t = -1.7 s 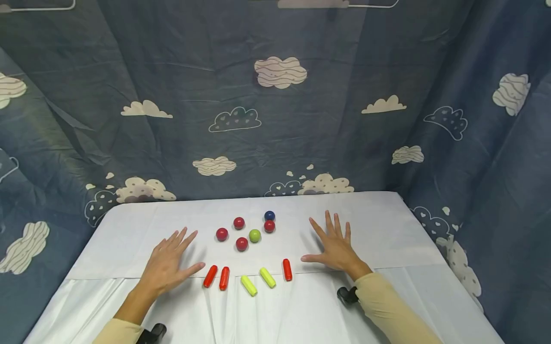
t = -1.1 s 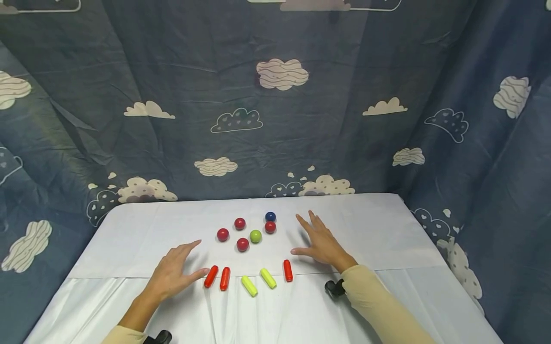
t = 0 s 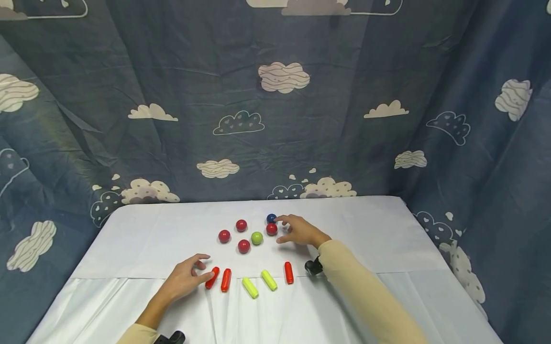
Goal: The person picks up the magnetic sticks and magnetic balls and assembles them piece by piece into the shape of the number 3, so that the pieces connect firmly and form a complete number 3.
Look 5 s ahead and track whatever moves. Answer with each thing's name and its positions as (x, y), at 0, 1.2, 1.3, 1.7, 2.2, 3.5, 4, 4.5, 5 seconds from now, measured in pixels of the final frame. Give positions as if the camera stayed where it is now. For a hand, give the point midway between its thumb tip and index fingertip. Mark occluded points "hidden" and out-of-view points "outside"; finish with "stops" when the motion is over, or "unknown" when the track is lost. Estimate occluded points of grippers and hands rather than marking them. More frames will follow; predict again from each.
red magnetic stick: (213, 278) (212, 277) (212, 277) (212, 277) (212, 277) (228, 282) (252, 306) (268, 324) (269, 322)
left hand: (221, 264) (222, 274) (222, 274) (222, 274) (223, 276) (238, 283) (264, 306) (278, 324) (279, 322)

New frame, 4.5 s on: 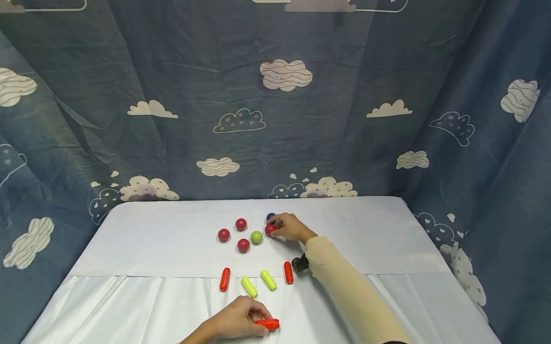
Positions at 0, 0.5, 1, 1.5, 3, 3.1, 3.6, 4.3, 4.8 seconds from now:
red magnetic stick: (267, 325) (268, 323) (268, 320) (268, 318) stops
red magnetic ball: (270, 230) (271, 230) (277, 228) (282, 234) (295, 297) (295, 300) (291, 309) stops
right hand: (277, 229) (277, 229) (283, 227) (290, 231) (302, 296) (302, 300) (297, 307) stops

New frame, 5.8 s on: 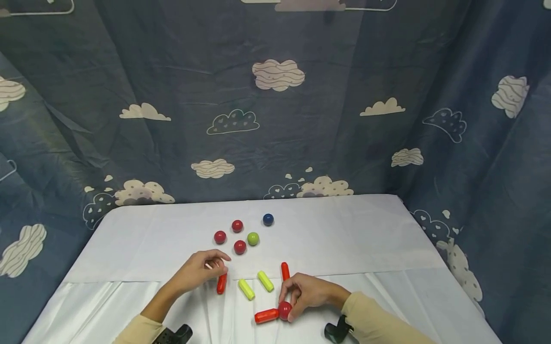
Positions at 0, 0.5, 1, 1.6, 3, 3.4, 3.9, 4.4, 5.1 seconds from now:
red magnetic ball: (220, 237) (220, 237) (220, 237) (220, 236) (219, 250) (228, 262) (234, 291) (239, 311) (243, 316)
left hand: (237, 263) (224, 238) (230, 233) (231, 236) (232, 249) (241, 262) (246, 292) (252, 311) (257, 316)

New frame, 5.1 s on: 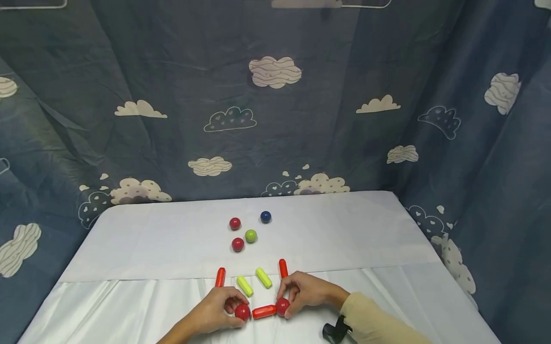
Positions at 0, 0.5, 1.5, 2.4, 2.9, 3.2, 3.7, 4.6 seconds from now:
right hand: (290, 306) (290, 306) (291, 306) (293, 264) (287, 262) (286, 265) (286, 264) (284, 273)

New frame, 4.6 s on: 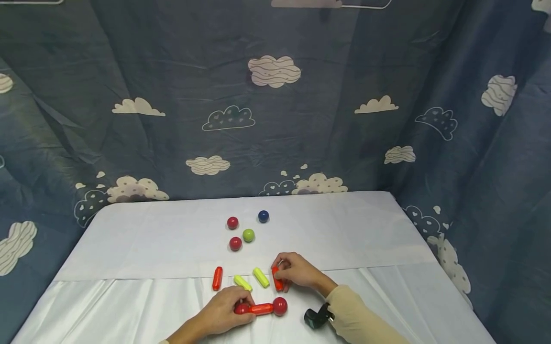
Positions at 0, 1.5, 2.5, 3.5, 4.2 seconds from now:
right hand: (281, 272) (282, 278) (284, 251) (273, 214) (269, 216)

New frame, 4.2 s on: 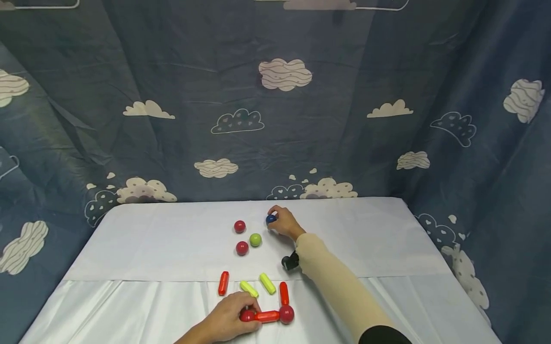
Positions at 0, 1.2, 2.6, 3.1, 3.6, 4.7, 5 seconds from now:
blue magnetic ball: (271, 220) (282, 232) (286, 262) (285, 270) stops
right hand: (276, 220) (286, 233) (289, 261) (287, 269) stops

